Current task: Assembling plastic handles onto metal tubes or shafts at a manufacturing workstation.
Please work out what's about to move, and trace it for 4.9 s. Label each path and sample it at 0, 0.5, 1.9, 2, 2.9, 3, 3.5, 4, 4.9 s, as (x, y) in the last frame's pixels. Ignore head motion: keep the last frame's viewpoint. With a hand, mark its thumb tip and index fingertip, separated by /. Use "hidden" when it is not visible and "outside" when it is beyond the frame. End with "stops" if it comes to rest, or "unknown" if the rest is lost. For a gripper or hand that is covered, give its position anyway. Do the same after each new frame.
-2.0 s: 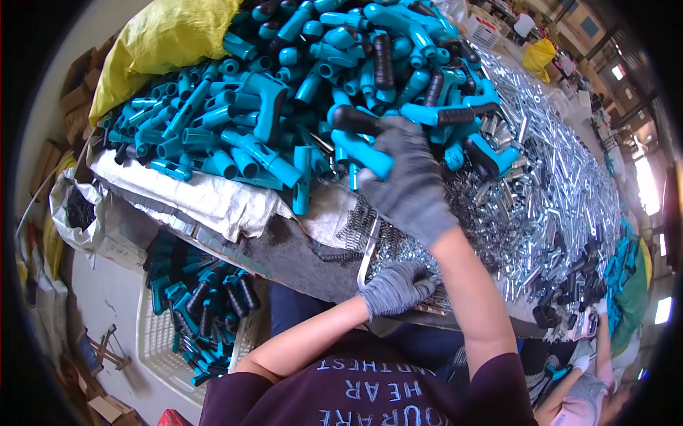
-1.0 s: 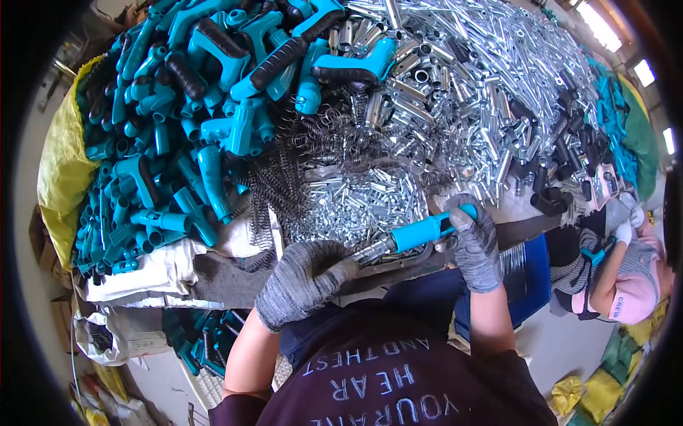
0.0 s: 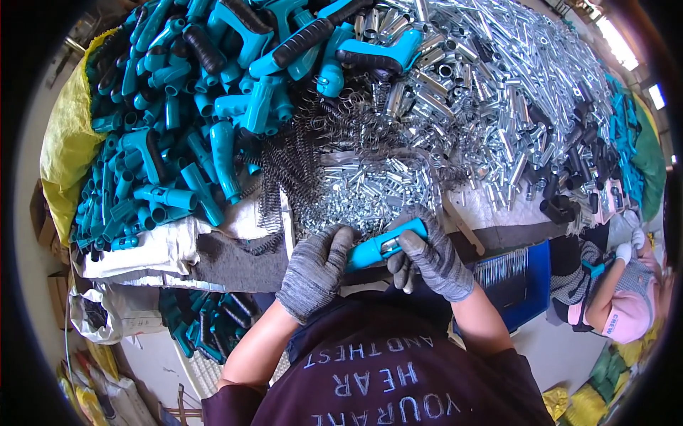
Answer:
teal slotted plastic sleeve: (385, 245) (338, 219) (393, 205) (415, 197) (392, 219) (392, 219) (392, 222) (413, 217) (398, 233)
steel barrel tube assembly: (388, 246) hidden hidden hidden (406, 285) (406, 285) (403, 290) (421, 283) (407, 307)
left hand: (349, 236)/(352, 232) (333, 243)/(328, 225) (382, 241)/(373, 213) (379, 224)/(376, 213) (370, 219)/(355, 213) (366, 213)/(350, 211) (394, 215)/(381, 222) (350, 227)/(347, 220) (393, 237)/(365, 233)
right hand: (403, 232)/(394, 229) (393, 217)/(392, 200) (402, 216)/(380, 199) (421, 203)/(405, 187) (413, 215)/(379, 217) (413, 214)/(379, 217) (409, 227)/(377, 230) (427, 209)/(395, 202) (429, 226)/(363, 233)

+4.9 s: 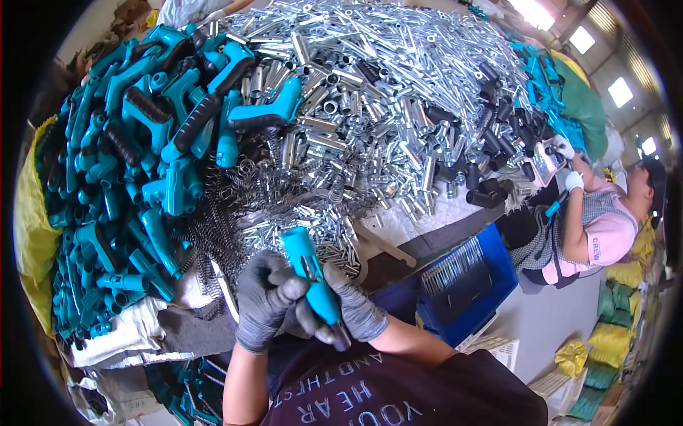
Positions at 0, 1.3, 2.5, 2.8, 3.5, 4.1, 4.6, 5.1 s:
teal slotted plastic sleeve: (311, 275) (495, 211) (322, 291) (335, 286) hidden hidden hidden (343, 321)
teal and black pistol handle: (267, 112) (267, 112) (267, 112) (267, 112) (267, 112) (279, 102) (263, 183) (264, 227)
black ribbed grip sleeve: hidden hidden (305, 253) (320, 248) (317, 258) (345, 231) (341, 246) (316, 284)
black coil spring: hidden hidden hidden (198, 191) (266, 225) hidden hidden hidden
left hand: (302, 281)/(284, 282) (327, 288)/(335, 281) (223, 207)/(207, 215) (186, 212)/(178, 211) (259, 235)/(260, 217) (264, 122)/(270, 83) (256, 202)/(243, 175) (300, 253)/(269, 200)
right hand: (333, 262)/(284, 281) (503, 215)/(486, 210) (309, 271)/(306, 268) (325, 265)/(315, 246) (321, 276)/(312, 252) (344, 249)/(339, 235) (337, 267)/(339, 239) (329, 299)/(308, 287)

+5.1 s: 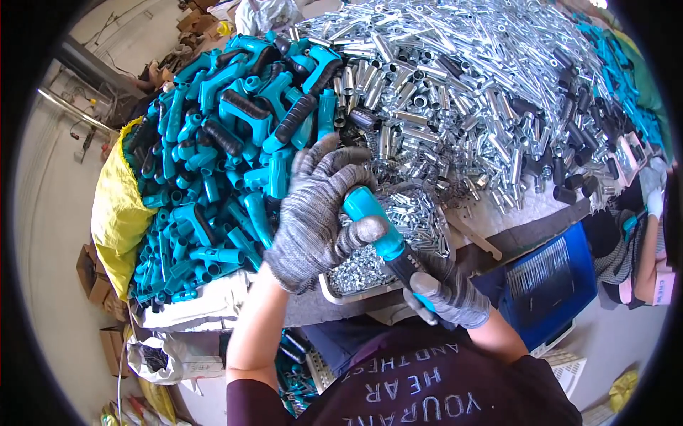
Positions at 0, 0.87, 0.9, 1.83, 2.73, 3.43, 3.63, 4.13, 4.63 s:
teal slotted plastic sleeve: (425, 302) (452, 299) (447, 318) hidden (518, 249) (517, 241) (512, 247) (487, 255) (487, 263)
steel barrel tube assembly: hidden hidden hidden hidden (477, 268) (479, 231) (472, 241) (445, 256) (440, 268)
teal and black pistol handle: (363, 207) (376, 214) (366, 242) (348, 251) (585, 208) (579, 253) (573, 247) (552, 240) (560, 243)
black ribbed grip sleeve: (406, 264) (433, 269) (423, 292) (394, 285) (550, 233) (548, 251) (545, 251) (523, 251) (527, 257)
steel nozzle tip: hidden hidden hidden hidden hidden (403, 152) (441, 233) (408, 255) (407, 269)
left hand: (393, 230)/(369, 183) (331, 186)/(369, 180) (337, 185)/(368, 176) (357, 204)/(384, 193) (395, 146)/(392, 136) (399, 152)/(395, 131) (418, 246)/(440, 214) (403, 264)/(401, 222) (404, 269)/(400, 274)
right hand: (415, 278)/(398, 268) (433, 286)/(410, 286) (427, 303)/(399, 306) (407, 301)/(387, 291) (507, 253)/(492, 246) (498, 238)/(478, 219) (489, 248)/(471, 227) (452, 265)/(447, 240) (436, 286)/(442, 254)

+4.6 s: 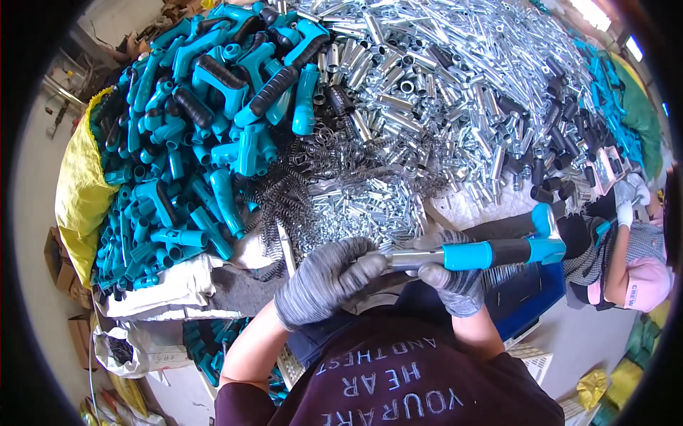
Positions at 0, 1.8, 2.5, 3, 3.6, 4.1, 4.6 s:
teal slotted plastic sleeve: (467, 256) (403, 306) hidden hidden hidden hidden hidden
steel barrel tube assembly: (418, 259) (381, 306) hidden hidden hidden hidden hidden
teal and black pistol handle: (546, 240) (470, 305) hidden hidden hidden hidden hidden
black ribbed grip sleeve: (509, 251) (432, 304) hidden hidden hidden hidden hidden
left hand: (382, 259)/(375, 263) (379, 309)/(387, 300) (351, 278)/(344, 264) (341, 272)/(332, 261) (372, 297)/(375, 283) unknown
right hand: (415, 277)/(419, 243) (482, 282)/(452, 292) (386, 297)/(389, 280) (363, 297)/(368, 287) (370, 289)/(370, 277) (369, 303)/(370, 286) (363, 311)/(360, 293)

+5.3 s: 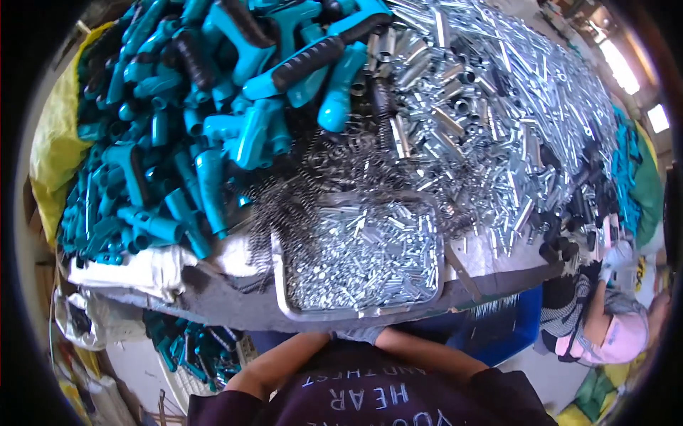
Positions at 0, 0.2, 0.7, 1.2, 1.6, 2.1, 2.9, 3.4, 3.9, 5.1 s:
teal and black pistol handle: hidden hidden hidden hidden (294, 360) (130, 336) hidden hidden hidden hidden
slotted steel tube: hidden hidden hidden hidden hidden hidden hidden hidden (377, 276) (361, 322)
right hand: (337, 320)/(331, 304) (333, 320)/(328, 302) (330, 320)/(327, 301) (363, 338)/(357, 325) (328, 314)/(318, 301) (370, 289)/(357, 295) (521, 206)/(523, 203) (505, 156)/(513, 154) (569, 182)/(577, 166) (388, 331)/(388, 314)

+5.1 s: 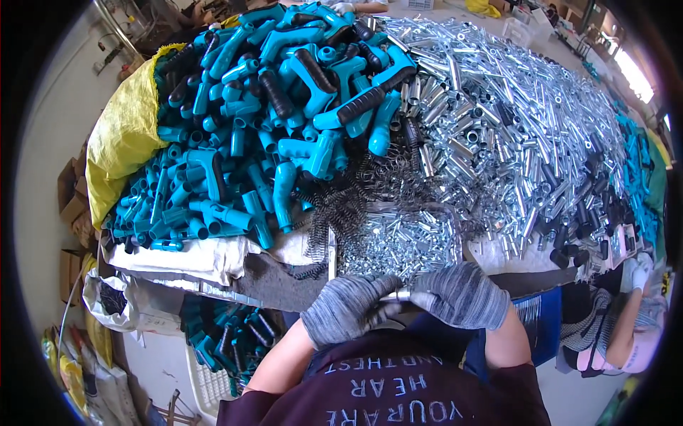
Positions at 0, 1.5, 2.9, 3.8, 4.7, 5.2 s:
slotted steel tube: (395, 296) (319, 257) (320, 255) (371, 289) (300, 246) (306, 242)
left hand: (395, 310)/(399, 284) (321, 270)/(318, 256) (324, 269)/(319, 253) (359, 305)/(355, 284) (289, 259)/(302, 260) (288, 261)/(301, 261)
right hand: (416, 302)/(416, 292) (427, 182)/(427, 169) (429, 190)/(433, 179) (402, 298)/(402, 275) (505, 329)/(501, 332) (483, 323)/(484, 320)

